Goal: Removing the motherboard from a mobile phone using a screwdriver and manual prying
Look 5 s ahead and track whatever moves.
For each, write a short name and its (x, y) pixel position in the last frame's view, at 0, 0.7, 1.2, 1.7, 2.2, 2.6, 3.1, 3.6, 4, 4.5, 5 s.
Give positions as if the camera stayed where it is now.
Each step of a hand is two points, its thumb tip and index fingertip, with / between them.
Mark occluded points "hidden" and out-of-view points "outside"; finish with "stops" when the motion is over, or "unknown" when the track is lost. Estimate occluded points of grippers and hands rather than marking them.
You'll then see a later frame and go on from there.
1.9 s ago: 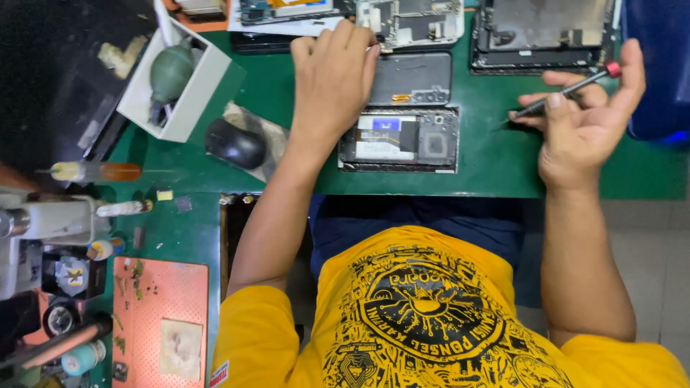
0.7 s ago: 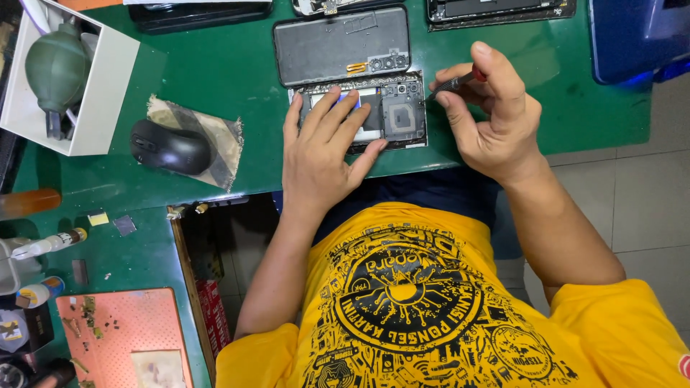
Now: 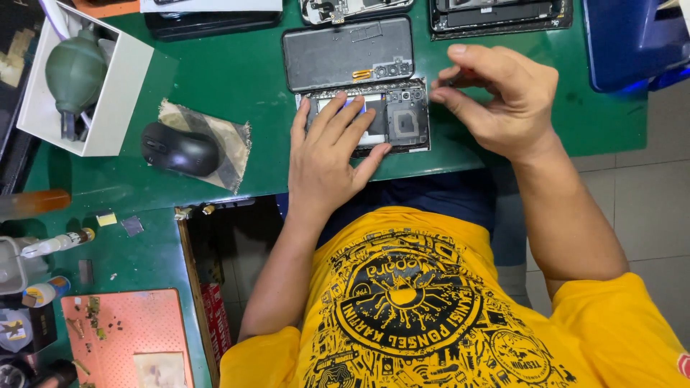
red-capped precision screwdriver: (451, 82) (452, 88) (455, 86) (455, 85) (460, 88) (488, 80) (509, 67) (503, 74) (476, 65) (469, 64) (431, 80)
left hand: (388, 144)/(372, 116) (389, 145)/(373, 115) (390, 144)/(373, 114) (392, 145)/(375, 115) (392, 145)/(376, 115) (413, 128)/(404, 106) (433, 101)/(428, 117) (349, 37)/(339, 47) (313, 35)/(324, 41) (381, 130)/(364, 92) (383, 134)/(361, 98)
right hand: (431, 89)/(454, 55) (441, 99)/(457, 59) (432, 99)/(457, 51) (431, 107)/(456, 52) (447, 106)/(480, 45) (473, 89)/(539, 33) (496, 72)/(571, 22) (483, 83)/(554, 35) (458, 74)/(513, 23) (452, 72)/(497, 24) (425, 85)/(430, 56)

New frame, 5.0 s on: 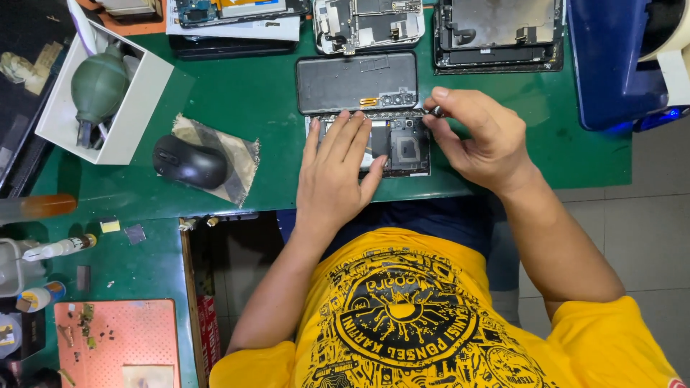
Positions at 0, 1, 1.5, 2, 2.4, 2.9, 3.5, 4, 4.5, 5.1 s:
red-capped precision screwdriver: (436, 111) (447, 102) (452, 98) (451, 98) (454, 97) (446, 112) (450, 108) (453, 105) (462, 101) (483, 108)
left hand: (387, 156)/(369, 122) (384, 154)/(369, 119) (384, 155)/(368, 120) (386, 158)/(369, 121) (386, 158)/(371, 123) (386, 158)/(371, 122) (387, 159)/(372, 123) (387, 158)/(372, 123) (387, 159)/(372, 123) (433, 138)/(425, 110)
right hand: (430, 115)/(436, 89) (435, 105)/(457, 72) (439, 101)/(465, 62) (429, 101)/(453, 61) (430, 104)/(445, 67) (426, 124)/(437, 84) (428, 123)/(453, 66) (451, 113)/(465, 61) (459, 107)/(484, 63) (473, 117)/(523, 74)

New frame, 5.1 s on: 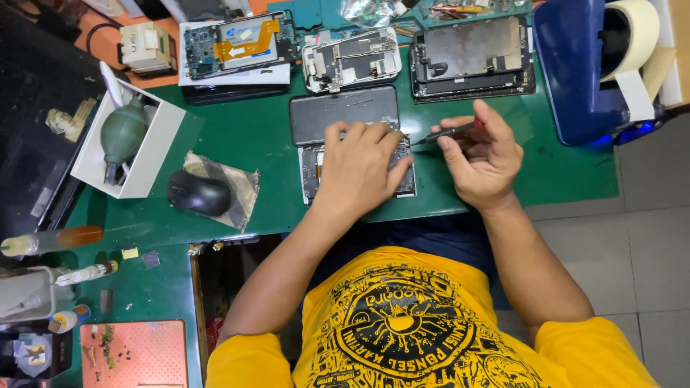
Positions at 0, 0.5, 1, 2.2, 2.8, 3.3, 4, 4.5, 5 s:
red-capped precision screwdriver: (446, 133) (456, 126) (475, 122) (432, 122) stops
opened smartphone with blue-labelled battery: (360, 172) (360, 172) (360, 172) (356, 172) (386, 214) (373, 212) (377, 210) (383, 213) (388, 216)
black plastic motherboard cover: (404, 172) (404, 172) (404, 172) (393, 163) (399, 181) (379, 175) (376, 173) (380, 178) (383, 180)
left hand: (409, 161)/(401, 136) (414, 151)/(407, 134) (406, 140)/(405, 137) (349, 206)/(345, 149) (365, 217)/(363, 184) (366, 212)/(375, 184) (373, 214)/(380, 194) (379, 212)/(385, 197) (384, 215)/(390, 202)
right hand: (442, 140)/(479, 101) (448, 136)/(486, 97) (467, 131)/(522, 96) (451, 128)/(436, 115) (418, 182)/(406, 153) (391, 191)/(385, 170) (389, 185)/(376, 159) (397, 189)/(385, 162) (401, 197)/(391, 166)

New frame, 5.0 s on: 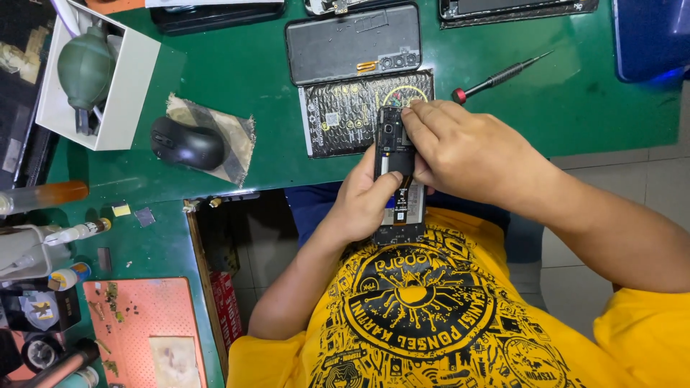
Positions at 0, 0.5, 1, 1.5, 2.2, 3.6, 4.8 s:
red-capped precision screwdriver: (500, 78) (508, 93) (463, 49) (438, 31) (414, 34) stops
opened smartphone with blue-labelled battery: (400, 175) (387, 167) (376, 174) (379, 166) (388, 172) (388, 175) (311, 194)
black plastic motherboard cover: (396, 129) (389, 121) (376, 127) (377, 118) (377, 127) (393, 133) (314, 56)
left hand: (395, 173)/(403, 157) (376, 174)/(387, 139) (367, 178)/(379, 145) (367, 169)/(384, 139) (388, 183)/(397, 155) (388, 178)/(402, 152) (308, 206)/(321, 160)
right hand: (417, 153)/(407, 113) (531, 100)/(508, 66) (467, 67)/(474, 52) (436, 50)/(457, 28) (403, 140)/(381, 103) (410, 133)/(417, 102) (340, 65)/(341, 60)

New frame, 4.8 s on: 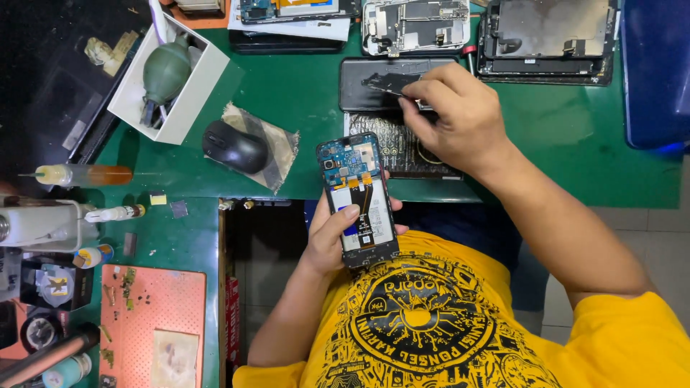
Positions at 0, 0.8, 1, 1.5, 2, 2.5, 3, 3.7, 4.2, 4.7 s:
opened smartphone with blue-labelled battery: (358, 199) (437, 71) (476, 16) (449, 56) (452, 59) (483, 81) stops
black plastic motherboard cover: (392, 84) hidden hidden hidden hidden (414, 94) stops
left hand: (358, 209)/(369, 172) (427, 99)/(450, 36) (463, 48)/outside (427, 77)/(444, 47) (432, 70)/(451, 40) (480, 75)/(494, 64) (469, 73)/(489, 62) stops
right hand: (404, 95)/(408, 91) (469, 72)/(466, 79) (484, 61)/(480, 55) (482, 82)/(504, 19) (483, 81)/(503, 22) (506, 57)/(516, 45) (544, 37)/(518, 33) (528, 47)/(518, 43) stops

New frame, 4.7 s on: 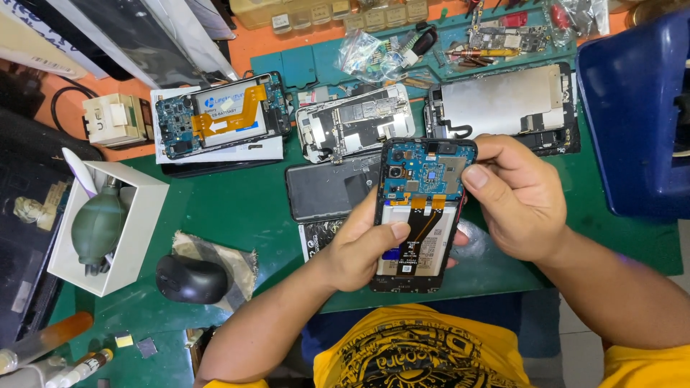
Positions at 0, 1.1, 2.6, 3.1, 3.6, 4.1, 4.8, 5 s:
red-capped precision screwdriver: (428, 163) (428, 163) (481, 184) (486, 190) (472, 211) (479, 184) (478, 183) (472, 184)
opened smartphone with blue-labelled battery: (422, 214) (373, 204) (371, 248) stops
left hand: (407, 227)/(436, 185) (378, 251)/(368, 152) (375, 292)/(349, 250) (377, 294)/(350, 251) (375, 295)/(351, 253) stops
right hand: (474, 173)/(462, 160) (443, 182)/(437, 160) (434, 260)/(456, 250) (433, 264)/(453, 256) (427, 281)/(406, 281) (444, 257)/(437, 250) (424, 253)/(444, 245) (419, 258)/(448, 241)

